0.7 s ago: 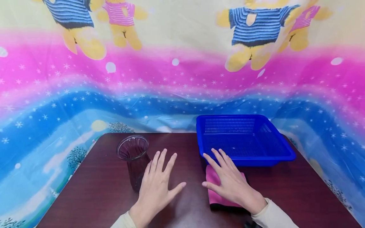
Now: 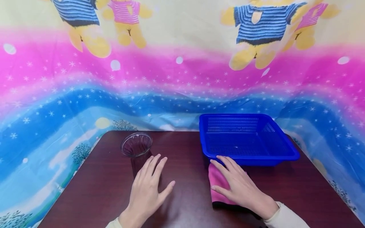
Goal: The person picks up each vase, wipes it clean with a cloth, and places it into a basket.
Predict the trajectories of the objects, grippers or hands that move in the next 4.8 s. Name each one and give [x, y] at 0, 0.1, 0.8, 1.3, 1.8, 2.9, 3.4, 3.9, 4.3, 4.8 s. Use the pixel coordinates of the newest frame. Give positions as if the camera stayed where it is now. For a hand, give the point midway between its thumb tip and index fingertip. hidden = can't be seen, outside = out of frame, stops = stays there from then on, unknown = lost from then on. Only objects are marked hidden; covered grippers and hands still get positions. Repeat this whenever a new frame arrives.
left hand: [172, 170] [169, 171] [151, 173] [138, 169] [131, 164] [137, 156] [143, 157] [143, 158] stops
right hand: [213, 175] [214, 175] [216, 181] [221, 181] [224, 182] stops

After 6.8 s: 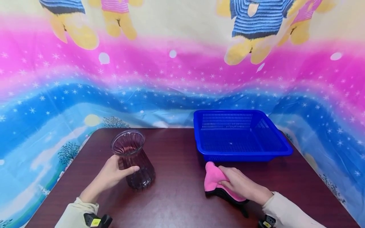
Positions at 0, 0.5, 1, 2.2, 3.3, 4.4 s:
pink cloth with black trim: [221, 184] [216, 181] [209, 179] [193, 177] [176, 166] [157, 160]
right hand: [220, 181] [213, 179] [208, 179] [192, 176] [175, 165] [157, 159]

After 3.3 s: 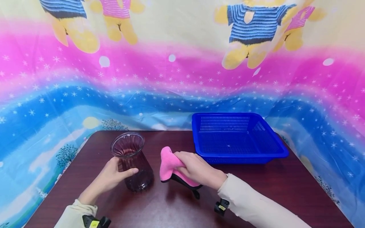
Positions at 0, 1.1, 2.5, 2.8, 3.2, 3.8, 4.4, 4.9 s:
pink cloth with black trim: [175, 168] [156, 161] [162, 178] [163, 182] [163, 182] [162, 177] [156, 167] [153, 161]
right hand: [174, 166] [156, 160] [163, 177] [166, 181] [166, 182] [161, 174] [156, 166] [154, 160]

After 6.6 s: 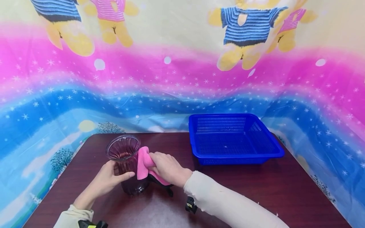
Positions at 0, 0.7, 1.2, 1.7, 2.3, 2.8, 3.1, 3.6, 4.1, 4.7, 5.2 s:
pink cloth with black trim: [151, 167] [155, 174] [157, 179] [158, 181] [158, 181] [158, 181] [158, 180] [156, 177] [152, 170] [148, 162] [148, 162]
right hand: [150, 166] [155, 173] [157, 178] [158, 180] [158, 180] [158, 179] [158, 179] [157, 177] [153, 170] [149, 161] [148, 161]

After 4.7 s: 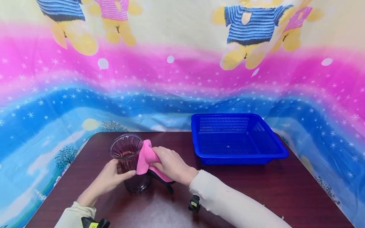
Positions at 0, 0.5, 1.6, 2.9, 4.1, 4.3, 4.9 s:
pink cloth with black trim: [151, 161] [150, 161] [151, 165] [158, 176] stops
right hand: [151, 160] [150, 160] [152, 165] [158, 175] stops

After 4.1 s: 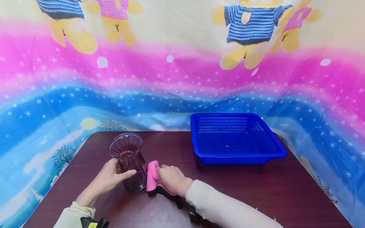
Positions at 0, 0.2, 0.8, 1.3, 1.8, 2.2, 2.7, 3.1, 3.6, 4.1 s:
pink cloth with black trim: [159, 180] [159, 180] [158, 177] [155, 172] [150, 164] [148, 162] [148, 162] [148, 163] [150, 166] [152, 170]
right hand: [159, 178] [159, 178] [159, 176] [155, 171] [151, 162] [149, 160] [149, 161] [149, 161] [151, 166] [154, 169]

